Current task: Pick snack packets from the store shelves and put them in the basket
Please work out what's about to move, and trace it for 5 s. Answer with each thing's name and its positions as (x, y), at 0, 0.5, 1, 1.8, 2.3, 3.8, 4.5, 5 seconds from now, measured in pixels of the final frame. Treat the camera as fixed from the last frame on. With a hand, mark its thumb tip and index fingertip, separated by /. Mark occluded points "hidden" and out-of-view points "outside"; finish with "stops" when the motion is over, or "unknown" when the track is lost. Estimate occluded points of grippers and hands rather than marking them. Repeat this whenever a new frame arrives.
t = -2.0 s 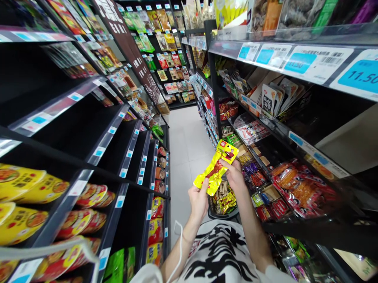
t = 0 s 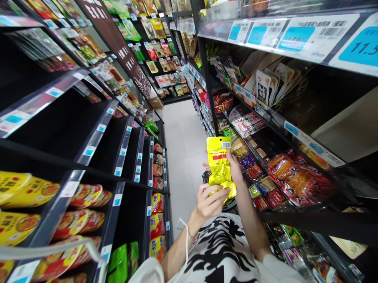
yellow snack packet with red picture: (220, 165) (211, 171) (201, 172) (200, 172) (203, 174) (197, 179) (193, 183) (193, 184)
left hand: (223, 197)/(232, 197) (207, 177)/(207, 172) (198, 176)/(198, 172) (193, 176)/(195, 172) (197, 178)/(196, 174) (197, 180)/(192, 178) (192, 180)/(189, 182) (185, 179)/(187, 186)
right hand: (228, 147)/(216, 148) (215, 158)/(206, 159) (200, 176)/(198, 164) (201, 173)/(199, 164) (205, 174)/(201, 164) (199, 173)/(195, 167) (195, 178)/(191, 171) (194, 179)/(190, 173)

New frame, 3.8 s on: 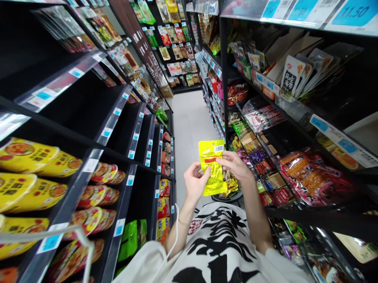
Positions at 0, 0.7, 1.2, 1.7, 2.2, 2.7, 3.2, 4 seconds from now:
yellow snack packet with red picture: (213, 167) (209, 169) (209, 170) (208, 170) (205, 170) (207, 166) (207, 170) (220, 194)
left hand: (212, 168)/(207, 166) (208, 168)/(204, 169) (201, 166)/(201, 172) (197, 163)/(199, 172) (193, 167)/(195, 172) (190, 169)/(188, 165) (197, 189)/(194, 167) (203, 195)/(209, 190)
right hand: (215, 161)/(210, 155) (211, 165)/(207, 159) (210, 166)/(206, 160) (213, 170)/(211, 160) (207, 167)/(206, 158) (205, 162)/(206, 155) (196, 168)/(203, 173) (195, 205)/(203, 200)

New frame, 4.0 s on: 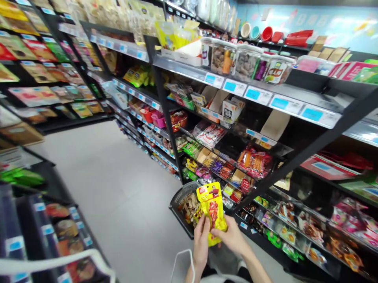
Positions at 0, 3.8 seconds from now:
left hand: (208, 219)/(206, 214) (259, 271)/(263, 266)
right hand: (209, 230)/(210, 223) (294, 240)/(295, 230)

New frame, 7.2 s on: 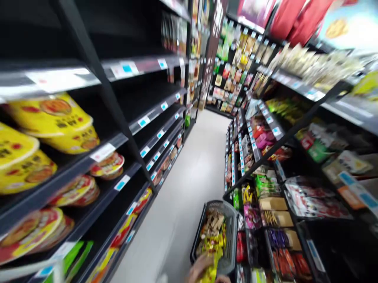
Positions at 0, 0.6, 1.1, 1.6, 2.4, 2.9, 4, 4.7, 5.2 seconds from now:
yellow snack packet with red picture: (210, 266) outside outside outside outside outside outside outside outside

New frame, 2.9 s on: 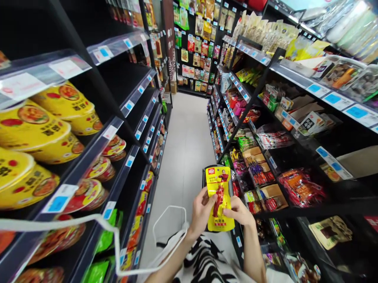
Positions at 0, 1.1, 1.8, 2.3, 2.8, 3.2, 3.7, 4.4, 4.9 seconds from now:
yellow snack packet with red picture: (219, 198) (223, 190) (224, 196) (218, 194) (221, 191) (220, 189) (215, 189) (212, 183) (213, 181)
left hand: (218, 196)/(216, 189) (217, 195)/(217, 188) (218, 204)/(214, 198) (214, 201)/(208, 198) (217, 201)/(212, 192) (215, 197)/(210, 192) (212, 194)/(206, 193) (207, 188)/(204, 183) (212, 191)/(208, 184)

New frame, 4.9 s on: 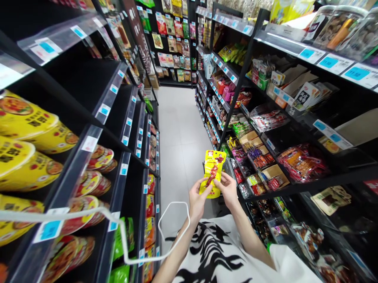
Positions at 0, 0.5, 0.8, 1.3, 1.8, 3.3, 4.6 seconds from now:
yellow snack packet with red picture: (212, 175) (213, 178) (208, 177) (200, 175) (201, 175) (210, 178) (213, 180)
left hand: (212, 185)/(208, 179) (215, 187)/(210, 178) (209, 184)/(204, 179) (203, 183)/(198, 178) (204, 183)/(199, 179) (209, 188)/(207, 180) (214, 189)/(213, 183)
right hand: (214, 181)/(217, 172) (219, 177)/(218, 176) (215, 182)/(215, 177) (210, 186)/(210, 184) (211, 187)/(210, 184) (218, 180)/(217, 182) (216, 182)/(219, 177)

